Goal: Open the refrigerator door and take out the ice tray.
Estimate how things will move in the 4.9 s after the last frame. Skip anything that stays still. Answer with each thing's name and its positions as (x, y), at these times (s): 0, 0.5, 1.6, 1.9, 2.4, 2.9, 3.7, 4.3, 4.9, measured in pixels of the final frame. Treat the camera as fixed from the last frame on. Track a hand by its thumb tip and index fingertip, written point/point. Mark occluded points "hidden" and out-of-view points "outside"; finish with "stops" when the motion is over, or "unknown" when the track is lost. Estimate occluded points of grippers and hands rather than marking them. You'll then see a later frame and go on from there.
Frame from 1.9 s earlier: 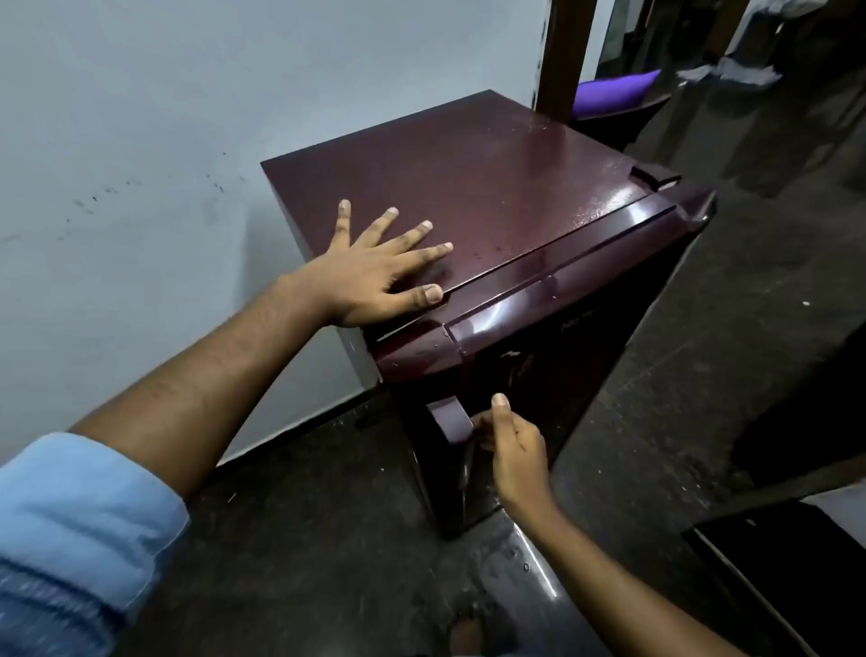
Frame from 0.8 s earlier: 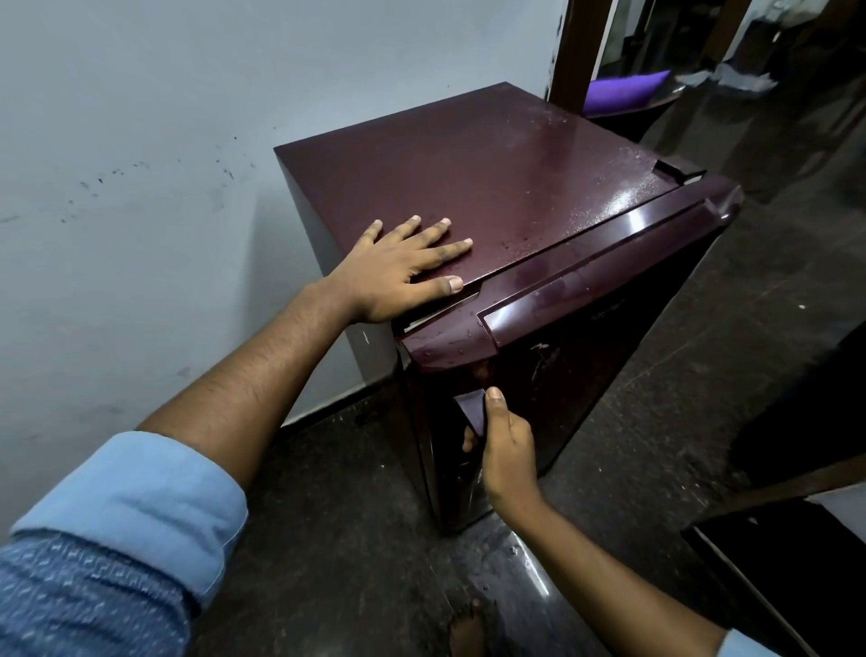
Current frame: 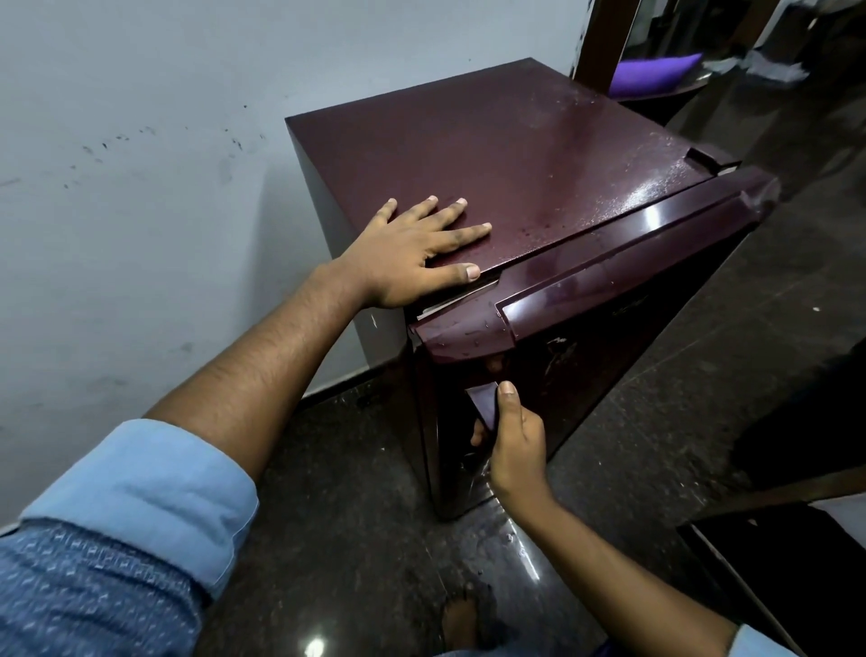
maroon refrigerator door: (589, 329) (602, 349) (750, 462) (817, 477) outside outside outside (722, 407) (722, 407)
left hand: (474, 265)/(485, 222) (474, 265)/(483, 222) (836, 426)/outside outside outside outside outside outside (751, 387)/(750, 317)
right hand: (505, 386)/(476, 431) (557, 434)/(523, 478) outside/(837, 559) outside outside outside outside outside (831, 357)/(844, 297)

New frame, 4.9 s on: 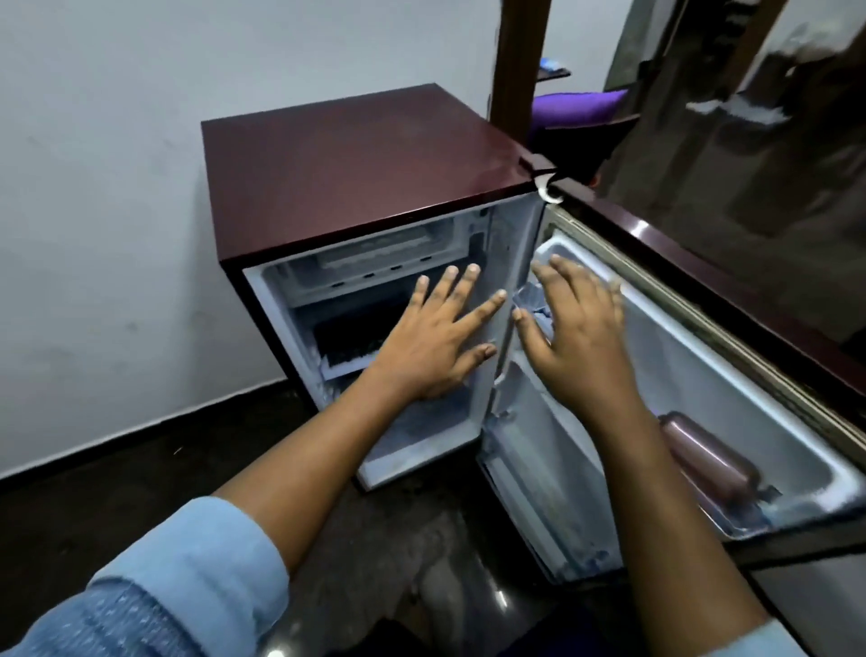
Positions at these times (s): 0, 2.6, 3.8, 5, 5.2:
white plastic ice tray: hidden (376, 261) (384, 347) (577, 435) (646, 491)
left hand: (494, 344)/(498, 287) (332, 257)/(333, 255) (303, 357)/(295, 345) (491, 399)/(484, 365) (550, 437)/(551, 401)
right hand: (523, 310)/(539, 264) (421, 243)/(421, 248) (465, 339)/(471, 321) (699, 463)/(713, 431) (787, 548)/(810, 516)

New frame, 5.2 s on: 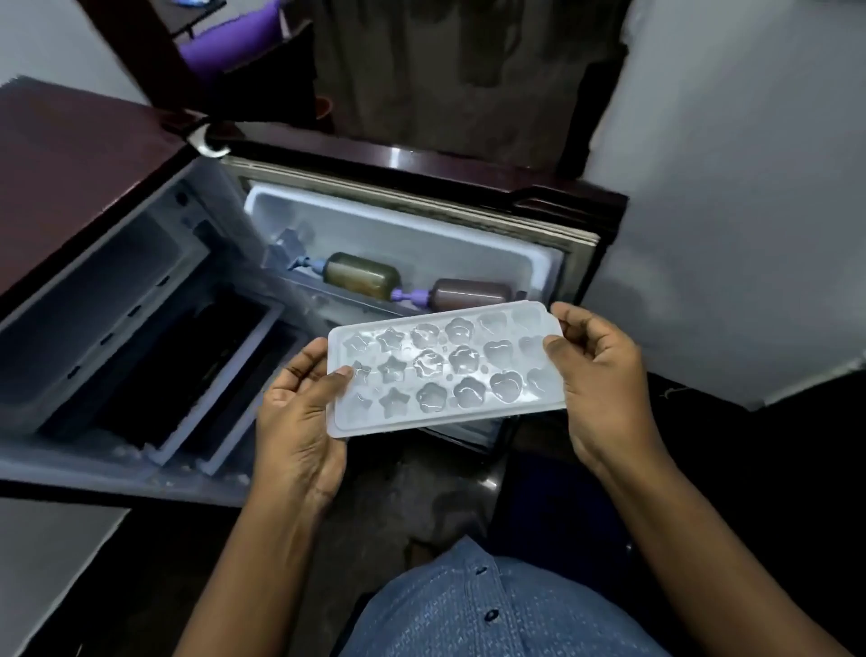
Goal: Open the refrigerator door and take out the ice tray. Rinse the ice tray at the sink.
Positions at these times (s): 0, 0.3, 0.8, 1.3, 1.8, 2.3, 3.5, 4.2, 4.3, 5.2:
white plastic ice tray: (447, 367) (545, 381) (746, 444) outside outside outside outside outside outside outside
left hand: (354, 375)/(336, 345) (450, 372)/(435, 340) (633, 394)/(633, 365) (840, 426)/(857, 391) outside outside outside outside outside outside
right hand: (550, 341)/(554, 308) (659, 374)/(670, 343) outside outside outside outside outside outside outside outside

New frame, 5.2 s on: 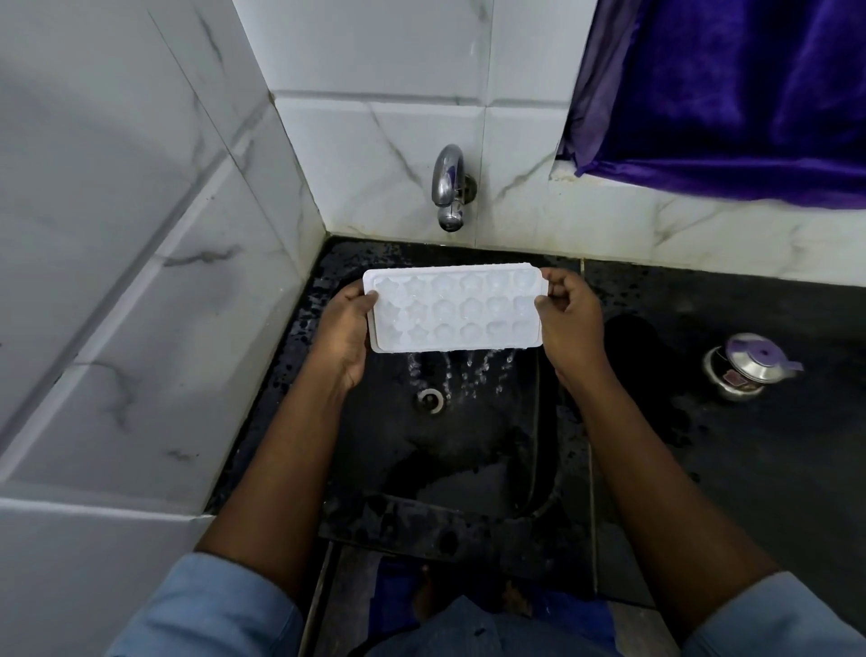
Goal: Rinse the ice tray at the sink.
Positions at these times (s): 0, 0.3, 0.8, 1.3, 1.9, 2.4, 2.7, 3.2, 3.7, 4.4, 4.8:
white plastic ice tray: (456, 309) (453, 303) (455, 299) (457, 296) (451, 320) (450, 333) (439, 327) (419, 316) (408, 298) (413, 289) (415, 295)
left hand: (373, 298)/(387, 284) (370, 297)/(381, 279) (373, 309)/(377, 277) (375, 314)/(381, 282) (373, 323)/(380, 294) (367, 308)/(387, 312) (360, 310)/(390, 320) (336, 297)/(365, 307) (326, 285)/(356, 293) (334, 275)/(359, 284) (334, 279)/(359, 288)
right hand: (543, 301)/(538, 275) (542, 299)/(539, 276) (543, 301)/(546, 285) (550, 302)/(555, 291) (538, 308)/(540, 288) (524, 313)/(520, 299) (498, 258)/(498, 268) (450, 213)/(453, 226) (446, 213)/(448, 220) (448, 218)/(453, 222) (452, 200)/(457, 223)

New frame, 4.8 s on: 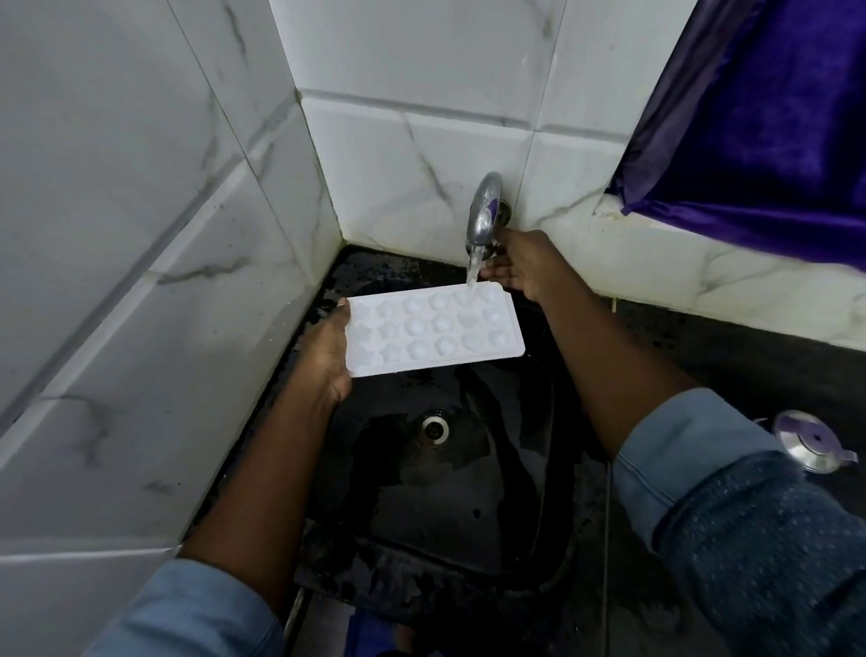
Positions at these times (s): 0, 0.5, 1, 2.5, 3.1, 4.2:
white plastic ice tray: (433, 328) (455, 337) (495, 334) (416, 311) (421, 351) (494, 318)
left hand: (347, 302)/(373, 314) (375, 306)/(400, 322) (420, 310)/(447, 318) (343, 288)/(357, 298) (348, 329)/(367, 337) (429, 288)/(439, 298)
right hand: (485, 229)/(487, 253) (526, 314)/(516, 332) (570, 318)/(561, 324) (489, 301)/(477, 303) (493, 337)/(482, 343) (571, 312)/(558, 313)

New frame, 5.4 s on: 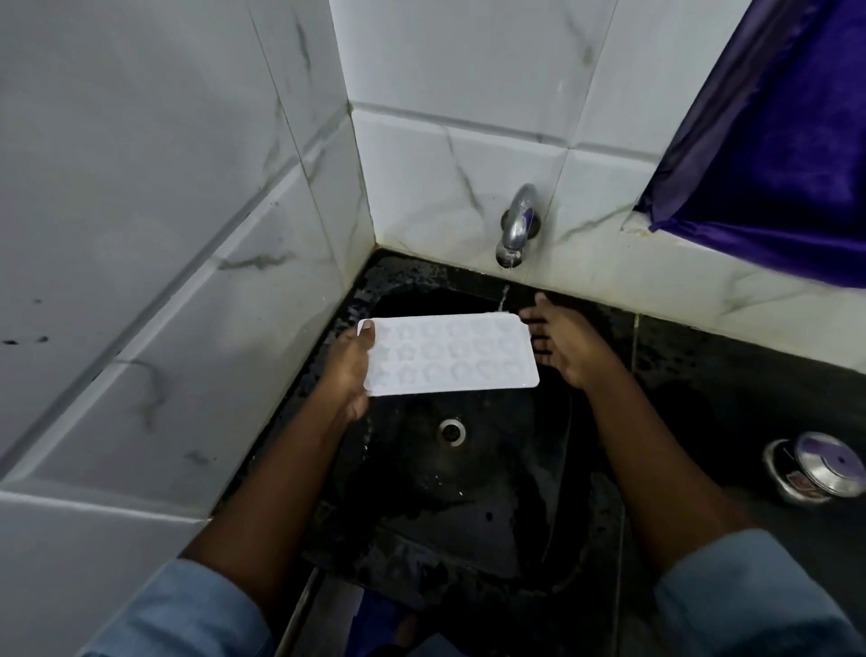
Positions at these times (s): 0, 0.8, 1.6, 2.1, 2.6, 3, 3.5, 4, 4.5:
white plastic ice tray: (449, 354) (483, 419) (499, 437) (497, 444) stops
left hand: (373, 325)/(392, 333) (389, 373)/(442, 388) (399, 384)/(451, 395) (398, 390)/(448, 401) (394, 398)/(445, 410) stops
right hand: (534, 295)/(516, 318) (576, 399)/(550, 402) (566, 420)/(567, 408) (558, 431)/(567, 422) (559, 432)/(562, 409) (552, 428)/(560, 410) (557, 433)/(565, 415) (562, 438)/(567, 412) (542, 442)/(555, 420)

